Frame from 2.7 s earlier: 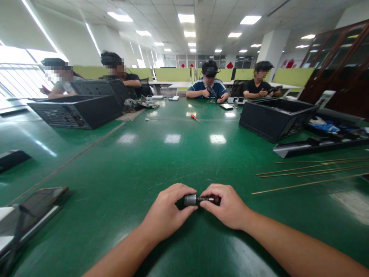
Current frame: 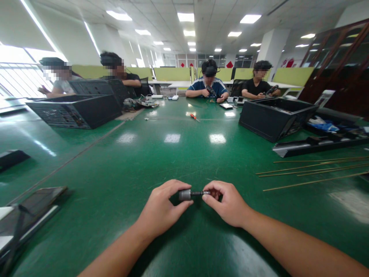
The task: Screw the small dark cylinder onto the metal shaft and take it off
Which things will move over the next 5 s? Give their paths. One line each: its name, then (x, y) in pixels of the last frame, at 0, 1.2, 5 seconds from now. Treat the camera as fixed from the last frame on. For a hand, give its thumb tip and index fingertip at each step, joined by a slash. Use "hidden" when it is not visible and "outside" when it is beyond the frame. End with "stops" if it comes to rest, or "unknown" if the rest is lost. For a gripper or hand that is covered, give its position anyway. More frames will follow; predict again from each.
metal shaft with grey cylindrical body: (186, 195) (184, 193) (87, 189)
right hand: (205, 197)/(203, 197) (206, 195)/(205, 194) (204, 188)/(196, 200)

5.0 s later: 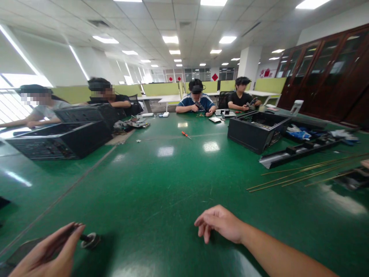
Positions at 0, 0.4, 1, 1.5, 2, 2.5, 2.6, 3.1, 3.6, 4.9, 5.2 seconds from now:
metal shaft with grey cylindrical body: (90, 241) (90, 241) (88, 242) (186, 219) (195, 221) (194, 221) (194, 221) (195, 220) (193, 220) (191, 218) (190, 218)
right hand: (202, 218)/(196, 229) (202, 220)/(196, 231) (202, 223)/(197, 232) (205, 230)/(202, 209) (207, 228)/(203, 215) (206, 227)/(202, 221) (205, 225)/(203, 221) (204, 223)/(203, 222) (204, 221)/(203, 221) (205, 219)/(204, 220) (205, 218)/(205, 219)

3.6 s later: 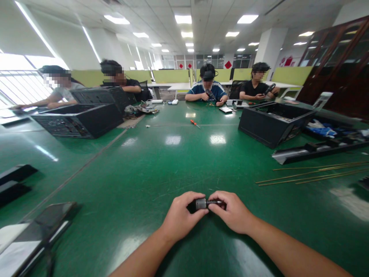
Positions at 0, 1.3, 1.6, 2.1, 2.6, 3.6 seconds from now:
left hand: (206, 211)/(205, 199) (203, 208)/(204, 197) (202, 208)/(202, 196) (202, 206)/(202, 195) stops
right hand: (210, 207)/(208, 207) (211, 205)/(210, 206) (211, 203)/(210, 204) (211, 201)/(211, 204) (213, 201)/(212, 204) (213, 198)/(213, 202)

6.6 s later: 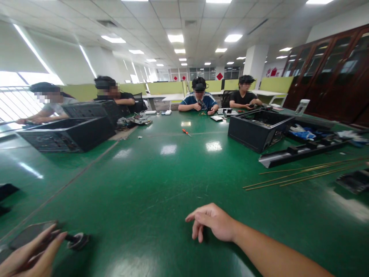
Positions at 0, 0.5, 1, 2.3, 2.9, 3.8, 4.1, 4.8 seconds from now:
metal shaft with grey cylindrical body: (78, 241) (78, 241) hidden (191, 204) (191, 203) stops
right hand: (194, 214)/(186, 226) (193, 218)/(186, 229) (191, 226)/(186, 224) (199, 207)/(197, 206) (200, 206)/(198, 204) stops

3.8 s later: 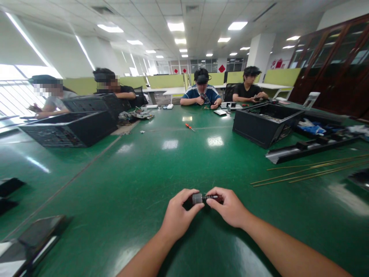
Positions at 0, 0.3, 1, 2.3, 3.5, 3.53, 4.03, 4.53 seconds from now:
metal shaft with grey cylindrical body: (198, 199) (197, 198) (197, 198) (194, 196) (168, 183) (164, 181) (135, 202) (79, 244)
small dark coiled cylinder: (212, 197) (212, 196) (212, 196) (213, 195) (213, 194) (212, 194) (211, 196) (205, 206)
left hand: (201, 204)/(199, 195) (201, 204)/(199, 195) (200, 203)/(198, 193) (197, 201)/(195, 190) (171, 186)/(162, 186) (167, 184)/(159, 181) unknown
right hand: (208, 201)/(205, 200) (208, 199)/(206, 201) (208, 200)/(205, 199) (209, 199)/(208, 199) (210, 198)/(208, 196) (210, 198)/(208, 196) (208, 201)/(205, 198) (207, 208)/(199, 211)

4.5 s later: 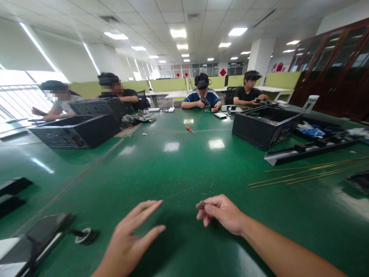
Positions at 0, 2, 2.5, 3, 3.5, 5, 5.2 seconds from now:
metal shaft with grey cylindrical body: (85, 236) (85, 236) (85, 236) (104, 227) (189, 215) stops
right hand: (203, 207)/(196, 210) (203, 213)/(196, 212) (202, 218)/(195, 216) (202, 220)/(194, 211) (202, 221)/(198, 195) (200, 217)/(198, 214) (201, 218)/(198, 214)

